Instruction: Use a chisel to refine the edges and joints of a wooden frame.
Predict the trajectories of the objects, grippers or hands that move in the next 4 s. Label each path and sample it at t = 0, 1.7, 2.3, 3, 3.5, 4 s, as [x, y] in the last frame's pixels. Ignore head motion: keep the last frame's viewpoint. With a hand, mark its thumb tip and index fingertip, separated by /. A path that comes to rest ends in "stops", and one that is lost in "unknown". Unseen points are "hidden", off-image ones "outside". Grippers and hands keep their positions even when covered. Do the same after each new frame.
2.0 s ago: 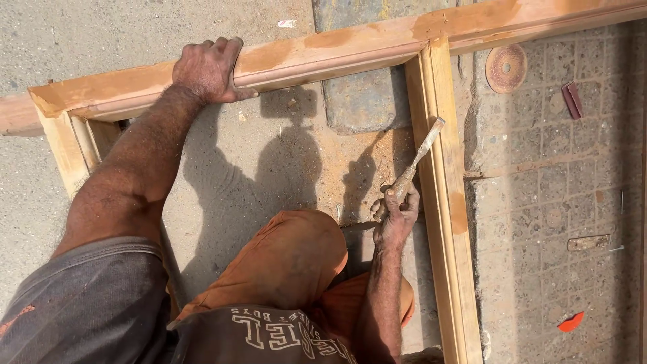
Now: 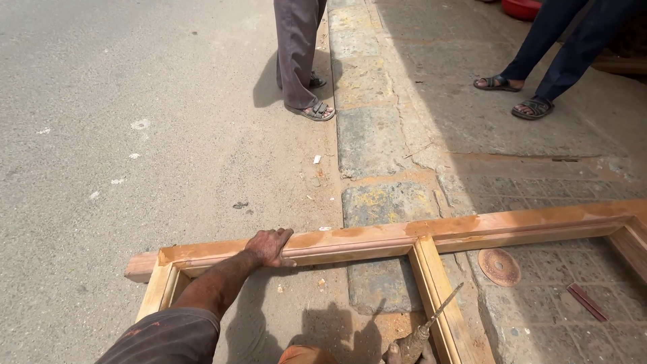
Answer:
wooden-handled chisel: [425, 330] [429, 323] [444, 341] [434, 321] [457, 312] [430, 306]
left hand: [296, 265]/[291, 231] [295, 267]/[287, 234] [290, 310]/[282, 271] [288, 322]/[283, 281] unknown
right hand: [395, 334]/[406, 330] outside/[438, 354] outside/[456, 355] [439, 338]/[447, 324] [472, 335]/[476, 325] [433, 334]/[436, 310]

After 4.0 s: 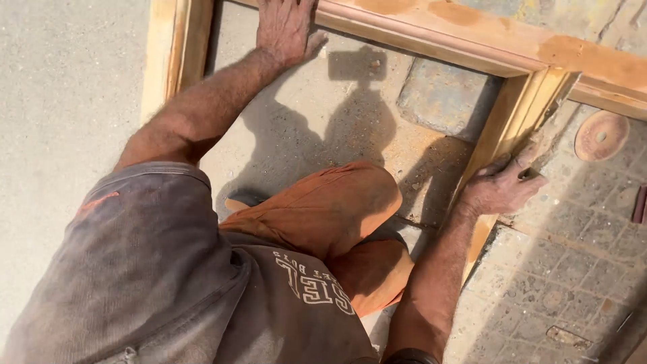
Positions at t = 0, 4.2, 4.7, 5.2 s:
wooden-handled chisel: [541, 136] [448, 133] [460, 138] [469, 164]
right hand: [512, 159]/[544, 147] [440, 159]/[464, 148] [446, 166]/[473, 155] [456, 186]/[484, 180]

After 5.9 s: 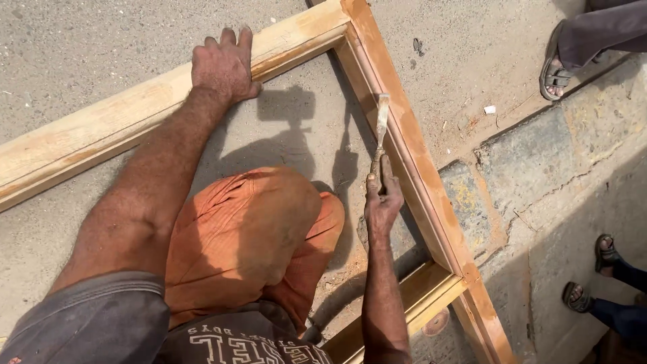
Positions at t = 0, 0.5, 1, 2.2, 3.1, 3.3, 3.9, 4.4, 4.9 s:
wooden-handled chisel: [379, 154] [362, 85] [368, 78] [381, 96] [374, 80] [375, 81] [374, 101] [372, 93] [367, 87]
left hand: [258, 95]/[239, 33] [247, 81]/[231, 23] [256, 79]/[232, 27] [255, 83]/[233, 35] [254, 86]/[230, 42] [254, 89]/[230, 43] [250, 81]/[228, 34] stops
right hand: [373, 180]/[385, 166] [369, 118]/[367, 91] [370, 104]/[370, 86] [378, 116]/[382, 98] [377, 102]/[375, 83] [374, 103]/[373, 85] [373, 127]/[383, 108] [368, 118]/[374, 102] [364, 111]/[366, 88]

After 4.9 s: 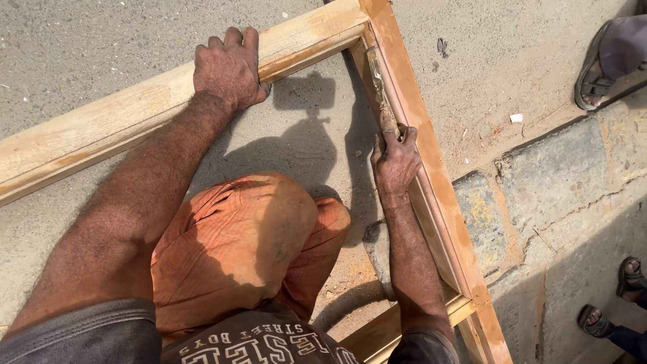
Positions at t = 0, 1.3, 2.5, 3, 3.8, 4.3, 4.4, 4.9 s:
wooden-handled chisel: [385, 106] [395, 109] [398, 116] [329, 63] [345, 60] [348, 50] [352, 40] [340, 67]
left hand: [261, 93]/[241, 42] [264, 94]/[244, 40] [269, 100]/[255, 43] [326, 98]/[312, 75] [329, 86]/[334, 59] [341, 61]/[340, 44] [337, 62]/[338, 41] [325, 86]/[330, 60]
right hand: [380, 131]/[383, 108] [394, 125]/[401, 103] [386, 140]/[394, 125] [425, 137]/[451, 125] [415, 138]/[434, 134] [410, 138]/[430, 135] [410, 140]/[429, 136] [409, 144]/[429, 141]

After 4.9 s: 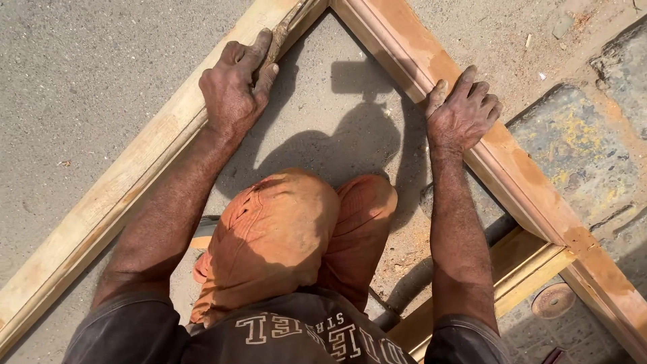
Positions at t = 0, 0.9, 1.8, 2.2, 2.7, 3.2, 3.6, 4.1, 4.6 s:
wooden-handled chisel: [280, 32] [279, 46] [297, 34] [291, 49] [298, 29] [304, 33] [308, 25] [282, 48] [270, 43]
left hand: [272, 64]/[261, 31] [282, 72]/[268, 39] [296, 68]/[278, 40] [292, 71]/[273, 43] [294, 66]/[277, 38] [301, 66]/[284, 36] [305, 60]/[289, 29] [273, 63]/[267, 46] [270, 81]/[252, 50]
right hand: [444, 79]/[477, 64] [443, 78]/[476, 64] [445, 80]/[480, 64] [448, 83]/[482, 68] [449, 80]/[484, 65] [452, 79]/[484, 63] [454, 80]/[489, 65] stops

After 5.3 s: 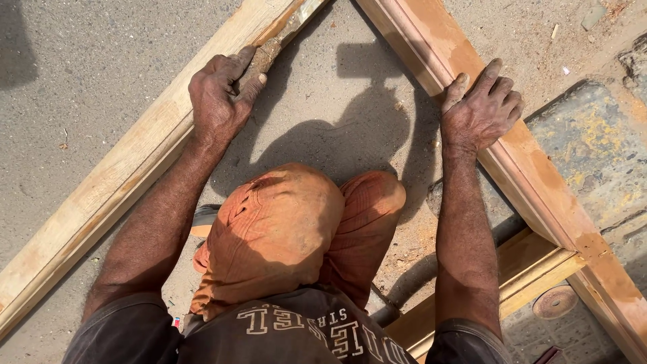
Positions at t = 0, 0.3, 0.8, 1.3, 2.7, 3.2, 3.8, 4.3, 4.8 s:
wooden-handled chisel: [271, 48] [268, 40] [289, 0] [295, 1] [310, 0] [293, 29] [349, 84] [452, 68] [466, 73]
left hand: [266, 79]/[248, 50] [261, 70]/[245, 42] [280, 32]/[262, 5] [280, 22]/[265, 1] [284, 51]/[295, 3] [290, 68]/[279, 29] [328, 115]/[326, 76] [390, 130]/[398, 82] [412, 110]/[421, 61]
right hand: [464, 77]/[502, 61] [465, 76]/[502, 59] [465, 76]/[502, 57] [467, 75]/[504, 58] [479, 73]/[518, 55] [493, 66]/[535, 50] [485, 85]/[531, 64] outside outside

